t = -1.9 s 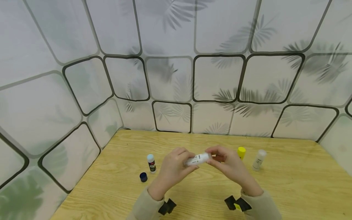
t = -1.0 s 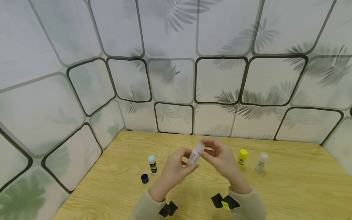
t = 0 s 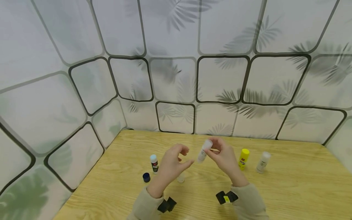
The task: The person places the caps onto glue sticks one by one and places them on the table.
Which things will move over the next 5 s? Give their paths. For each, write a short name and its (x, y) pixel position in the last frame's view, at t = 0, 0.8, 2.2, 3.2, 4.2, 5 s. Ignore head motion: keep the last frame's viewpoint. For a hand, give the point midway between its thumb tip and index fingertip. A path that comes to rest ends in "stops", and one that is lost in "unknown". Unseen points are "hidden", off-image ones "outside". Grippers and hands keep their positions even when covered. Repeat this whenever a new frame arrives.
white glue stick: (205, 152) (205, 159) stops
white glue stick: (172, 165) (172, 165) (172, 165) (174, 169) (186, 154) (195, 153)
left hand: (192, 156) (192, 157) (179, 158) (175, 165) (188, 151) (193, 155)
right hand: (205, 145) (204, 153) (205, 147) (208, 144) (192, 151) (197, 148)

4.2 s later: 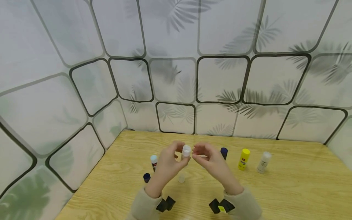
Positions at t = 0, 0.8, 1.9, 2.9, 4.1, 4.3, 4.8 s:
white glue stick: (185, 154) (194, 153) (180, 147) (182, 151) (185, 152) stops
translucent cap: (181, 179) (181, 179) (181, 179) hidden (199, 154) stops
left hand: (188, 151) (193, 156) (180, 150) (182, 152) (185, 154) stops
right hand: (192, 151) (198, 149) (183, 155) (176, 180) (194, 154) (195, 152) (198, 151)

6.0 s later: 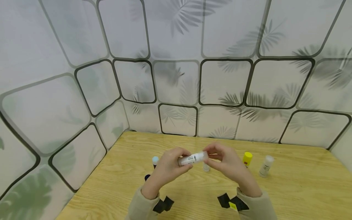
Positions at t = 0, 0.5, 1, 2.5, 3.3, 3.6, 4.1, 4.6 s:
translucent cap: (203, 156) (204, 156) (204, 157) (199, 151) (195, 148) (192, 152) (190, 154) (189, 154)
right hand: (203, 155) (206, 155) (206, 156) (220, 156) (232, 159) (230, 159) (229, 161) (228, 161)

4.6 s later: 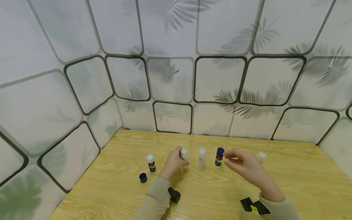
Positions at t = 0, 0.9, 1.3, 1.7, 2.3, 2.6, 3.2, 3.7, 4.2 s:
dark blue glue stick: (152, 164) (152, 164) (152, 164) (152, 164) (152, 164) (152, 165) (152, 164) (150, 154) (141, 151)
left hand: (187, 158) (185, 150) (184, 149) (173, 153) (153, 155) (153, 161) (153, 163) (151, 154) (145, 147)

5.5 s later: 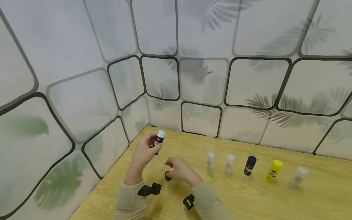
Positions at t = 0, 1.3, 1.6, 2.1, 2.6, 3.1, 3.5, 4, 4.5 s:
dark blue glue stick: (158, 142) (164, 145) (168, 145) (179, 152) (191, 161) (193, 161) (194, 162) (197, 162) (198, 158)
dark blue cap: (168, 176) (174, 171) (191, 165) (205, 156) (205, 157) (204, 156) (203, 157) (205, 157) (204, 153)
left hand: (161, 139) (167, 143) (171, 144) (183, 152) (193, 161) (195, 162) (197, 162) (201, 163) (201, 157)
right hand: (165, 169) (173, 173) (187, 165) (202, 156) (203, 158) (205, 155) (203, 156) (205, 157) (207, 152)

